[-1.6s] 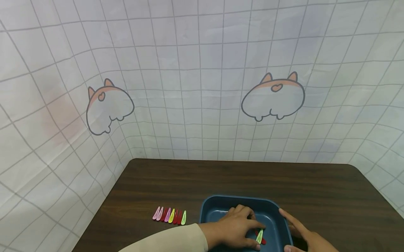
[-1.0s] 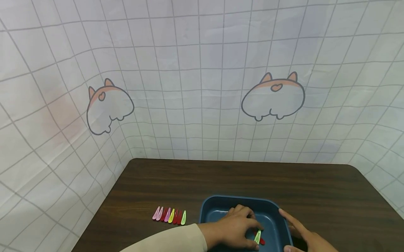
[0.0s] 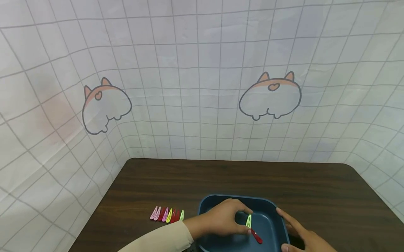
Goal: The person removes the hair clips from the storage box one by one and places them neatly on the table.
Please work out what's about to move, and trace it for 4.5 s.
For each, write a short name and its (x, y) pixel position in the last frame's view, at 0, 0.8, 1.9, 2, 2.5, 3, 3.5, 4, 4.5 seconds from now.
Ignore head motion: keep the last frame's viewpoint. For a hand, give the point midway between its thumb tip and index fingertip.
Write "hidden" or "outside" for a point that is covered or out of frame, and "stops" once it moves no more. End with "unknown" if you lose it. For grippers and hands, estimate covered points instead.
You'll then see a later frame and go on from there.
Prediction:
light green hair clip: (249, 221) (232, 213) (206, 204) (204, 201) (195, 199) (184, 200) (173, 200) (163, 204) (155, 205)
left hand: (250, 218) (233, 210) (209, 200) (207, 199) (198, 196) (187, 197) (176, 197) (167, 200) (160, 201)

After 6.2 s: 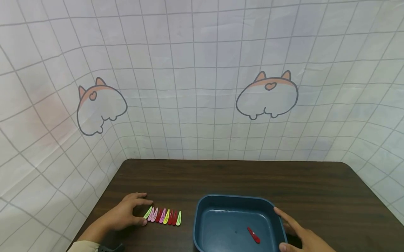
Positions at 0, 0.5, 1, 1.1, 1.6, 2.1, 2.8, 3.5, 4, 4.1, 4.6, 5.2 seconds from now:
left hand: (153, 209) (160, 199) (179, 195) (183, 196) (196, 199) (209, 203) (220, 207) (235, 217) (243, 222) (245, 224) (248, 228) (250, 234)

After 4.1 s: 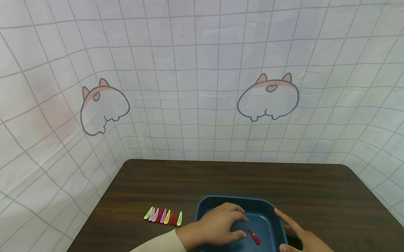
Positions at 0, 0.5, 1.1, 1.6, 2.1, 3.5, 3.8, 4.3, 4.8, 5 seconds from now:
red hair clip: (254, 237) (254, 237) (255, 238) (255, 239) (249, 235) (247, 233) (247, 233) (245, 235) (243, 232) (242, 230)
left hand: (245, 224) (248, 228) (250, 235) (250, 239) (245, 232) (247, 229) (247, 230) (246, 233) (244, 232) (242, 227)

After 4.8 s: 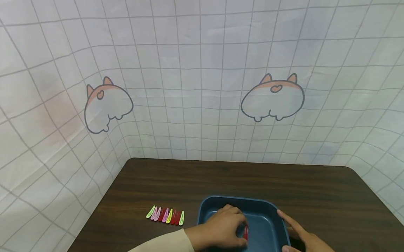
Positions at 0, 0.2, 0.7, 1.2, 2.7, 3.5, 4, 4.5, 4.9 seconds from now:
red hair clip: (246, 233) (245, 230) (234, 221) (221, 213) (184, 203) (168, 205) (159, 205) (153, 207) (149, 208)
left hand: (246, 232) (245, 228) (235, 217) (221, 210) (185, 199) (170, 201) (163, 201) (156, 203) (153, 205)

